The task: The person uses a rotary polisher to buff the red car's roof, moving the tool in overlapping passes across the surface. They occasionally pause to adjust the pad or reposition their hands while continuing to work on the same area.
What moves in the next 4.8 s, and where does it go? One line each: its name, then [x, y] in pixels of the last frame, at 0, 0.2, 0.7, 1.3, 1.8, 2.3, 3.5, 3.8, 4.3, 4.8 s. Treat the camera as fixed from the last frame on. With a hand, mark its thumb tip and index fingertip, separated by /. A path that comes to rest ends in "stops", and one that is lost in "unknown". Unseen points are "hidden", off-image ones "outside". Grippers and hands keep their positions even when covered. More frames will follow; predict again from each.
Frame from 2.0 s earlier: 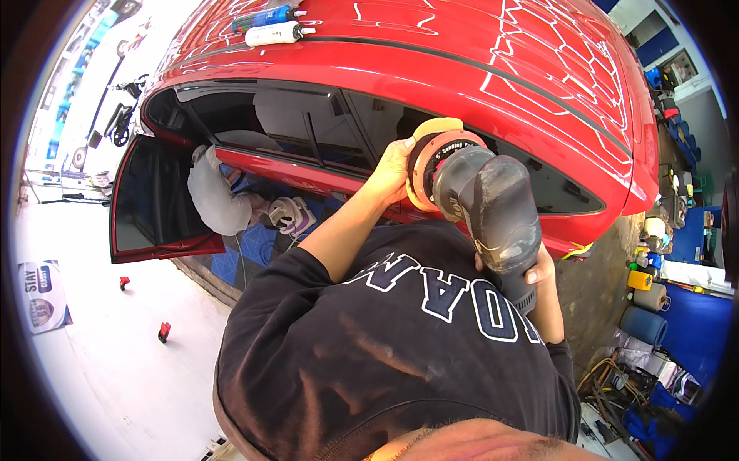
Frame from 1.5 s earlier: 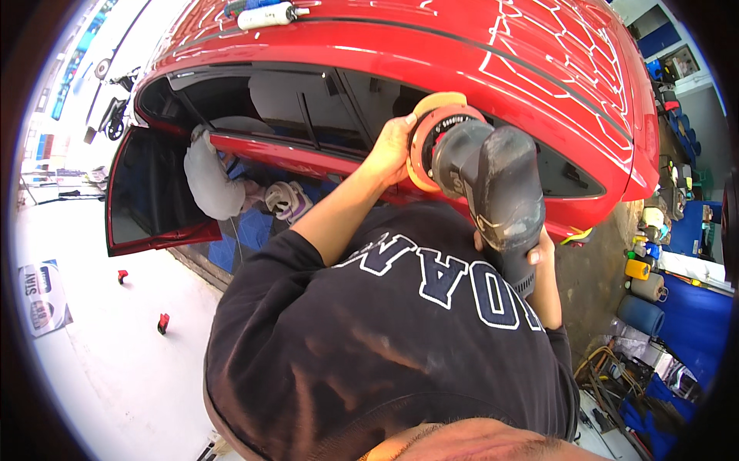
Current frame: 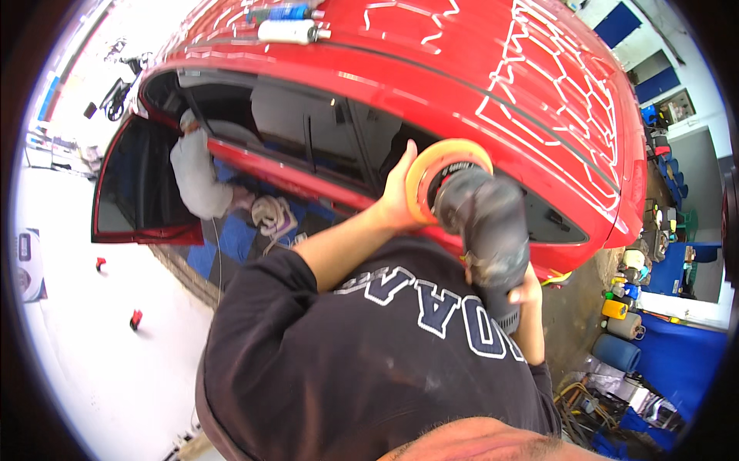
black rotary polisher: [491, 230] [460, 255] [451, 257] [453, 259] [471, 251] [476, 252] [497, 248] [484, 249] [476, 250] [480, 255]
orange foam polishing pad: [441, 173] [443, 174] [438, 186] [442, 187] [439, 181] [440, 168] [447, 181] [435, 190] [429, 196] [430, 198]
left hand: [405, 139]/[461, 153] [400, 134]/[446, 151] [429, 144]/[444, 167] [414, 166]/[431, 182] [406, 159]/[423, 171] [419, 153]/[408, 173] [422, 175]/[438, 189] [393, 153]/[438, 169] [418, 163]/[416, 177] [423, 159]/[427, 173]
right hand: [511, 300]/[480, 243] [488, 322]/[468, 256] [486, 322]/[463, 262] [491, 322]/[465, 266] [503, 313]/[468, 266] [506, 317]/[472, 268] [516, 310]/[484, 262] [512, 310]/[477, 257] [503, 311]/[468, 265] [503, 316]/[472, 262]

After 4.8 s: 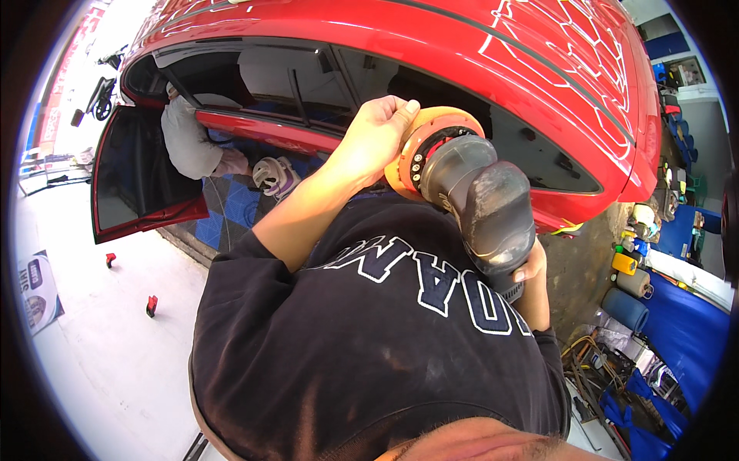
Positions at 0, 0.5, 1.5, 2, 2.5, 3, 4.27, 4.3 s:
black rotary polisher: [488, 207] [489, 215] [500, 228] [492, 212] [502, 225] [519, 206] stops
orange foam polishing pad: [427, 144] [428, 148] [450, 140] [439, 129] [439, 143] [441, 138] [445, 147] [446, 146]
left hand: [416, 100]/[422, 116] [407, 107]/[423, 118] [418, 129]/[422, 145] [411, 109]/[408, 142] [434, 126]/[412, 155] [421, 174]/[431, 160] [424, 153]/[423, 150] [424, 150]/[422, 147]
right hand: [515, 278]/[480, 215] [520, 277]/[480, 211] [520, 287]/[493, 231] [526, 286]/[492, 225] [531, 281]/[495, 223] [532, 252]/[487, 195] [544, 269]/[489, 230] [542, 271]/[489, 232]

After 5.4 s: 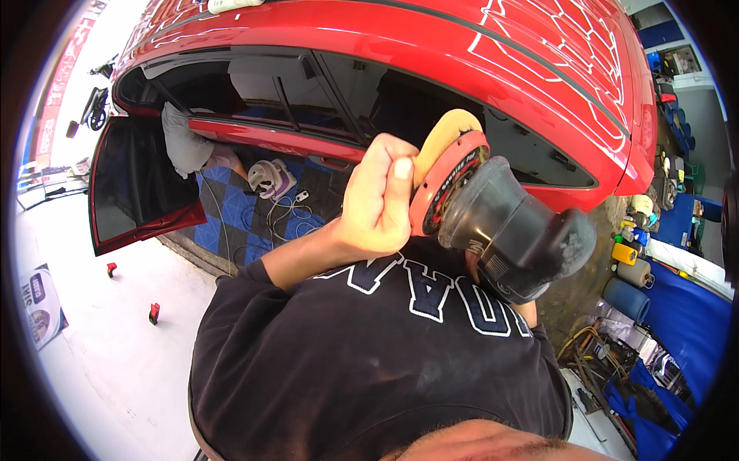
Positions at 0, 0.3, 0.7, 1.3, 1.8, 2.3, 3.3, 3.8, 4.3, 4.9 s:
black rotary polisher: [514, 236] [473, 229] [464, 229] [464, 223] [465, 217] [470, 217] [450, 133] outside outside outside
orange foam polishing pad: [441, 150] [423, 150] [418, 147] [413, 148] [410, 149] [411, 145] [450, 69] outside outside outside
left hand: [404, 158]/[416, 165] [384, 130]/[417, 121] [362, 106]/[402, 129] [338, 97]/[376, 112] [370, 154]/[371, 169] [257, 87]/[287, 138] [439, 52]/[415, 26] outside outside outside
right hand: [520, 282]/[481, 240] [515, 298]/[480, 252] [502, 299]/[464, 249] [505, 290]/[467, 239] [505, 287]/[466, 235] [512, 286]/[470, 229] [475, 151]/[442, 142] [396, 11]/[414, 13] [399, 8]/[408, 12] [381, 6]/[392, 13]

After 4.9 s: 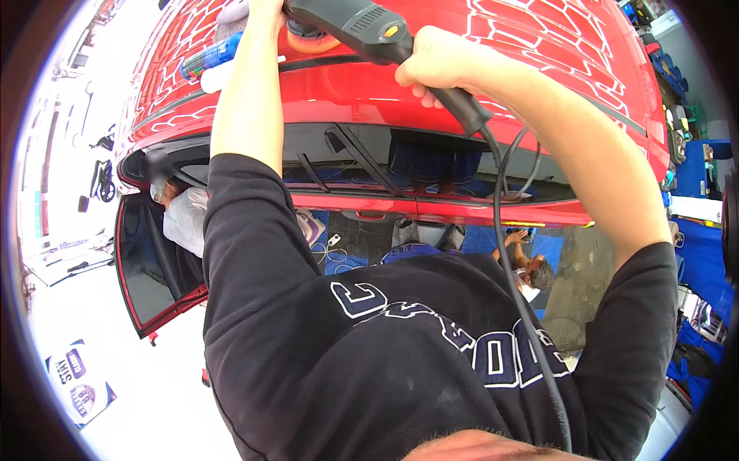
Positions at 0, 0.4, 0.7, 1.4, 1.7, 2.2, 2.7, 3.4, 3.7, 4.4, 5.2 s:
black rotary polisher: [372, 32] [372, 29] [351, 28] [326, 42] [344, 44] [430, 41] [383, 47] [454, 56] [392, 54] [483, 87] [309, 60]
orange foam polishing pad: [312, 38] [306, 34] [296, 37] [291, 47] [299, 45] [361, 20] [333, 32] [395, 19] [343, 31] [431, 44] [335, 28]
left hand: outside outside outside outside outside [262, 45]/[253, 33] [238, 50]/[231, 42] [226, 65]/[199, 55] [271, 43]/[256, 24] [455, 1]/outside [266, 3]/outside
right hand: [404, 77]/[414, 81] [396, 78]/[405, 63] [399, 95]/[395, 71] [376, 108]/[371, 86] [392, 116]/[384, 86] [460, 121]/[452, 86] [416, 125]/[412, 96] [461, 143]/[460, 102] [415, 143]/[413, 108] [478, 163]/[480, 146] [346, 142]/[362, 145]

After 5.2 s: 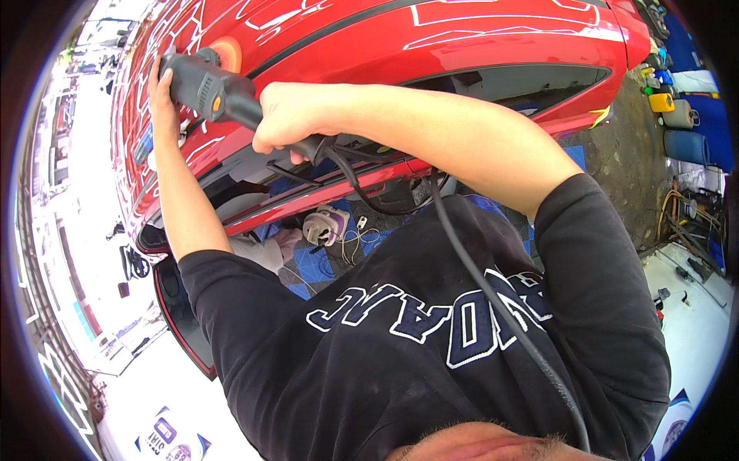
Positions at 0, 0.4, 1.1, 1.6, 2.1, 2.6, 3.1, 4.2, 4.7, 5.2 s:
black rotary polisher: [219, 95] [274, 53] outside [322, 36] [302, 40] outside outside [591, 11] [636, 26] outside
orange foam polishing pad: [225, 58] [277, 26] outside outside [310, 1] outside outside outside outside outside
left hand: [169, 68]/[163, 54] [222, 16]/[210, 4] outside outside outside outside outside outside [344, 47]/[288, 21] [347, 46]/[304, 25]
right hand: [268, 150]/[284, 144] [339, 127]/[350, 118] [524, 80]/[515, 63] [390, 117]/[392, 105] [373, 122]/[376, 113] [547, 83]/[543, 75] [558, 78]/[546, 65] [598, 76]/[588, 57] [633, 63]/[623, 53] [580, 46]/[570, 34]

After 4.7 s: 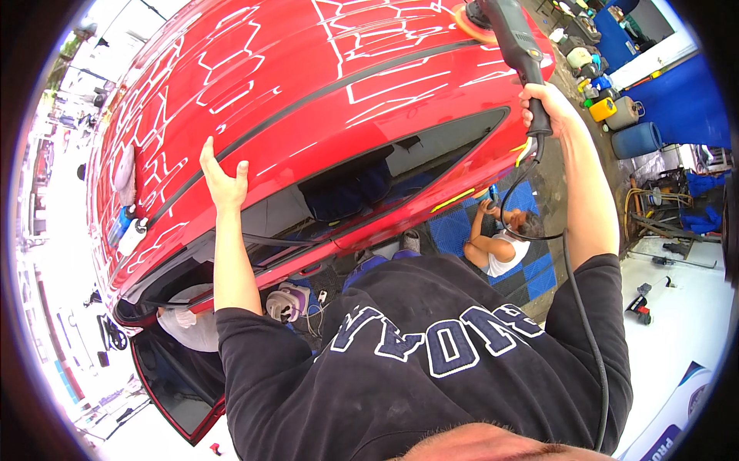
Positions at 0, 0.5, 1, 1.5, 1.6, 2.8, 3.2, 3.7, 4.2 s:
black rotary polisher: [520, 48] [421, 41] [288, 73] [192, 116] [179, 125] [208, 91] [315, 38] [438, 3] [491, 6]
orange foam polishing pad: [478, 23] [372, 28] [240, 84] [165, 146] [155, 156] [179, 114] [269, 47] outside outside
left hand: [249, 158]/[208, 137] [252, 155]/[220, 138] [267, 156]/[236, 144] [245, 150]/[240, 151] [241, 154]/[238, 153] [240, 160]/[238, 160] [235, 161]/[234, 162] [229, 164]/[231, 167] [229, 167]/[231, 170]
right hand: [520, 92]/[512, 84] [443, 104]/[439, 92] [330, 133]/[327, 115] [239, 146]/[242, 131] [225, 146]/[229, 137] [250, 130]/[256, 120] [345, 96]/[345, 85] [449, 54]/[451, 53] [495, 44]/[498, 46]

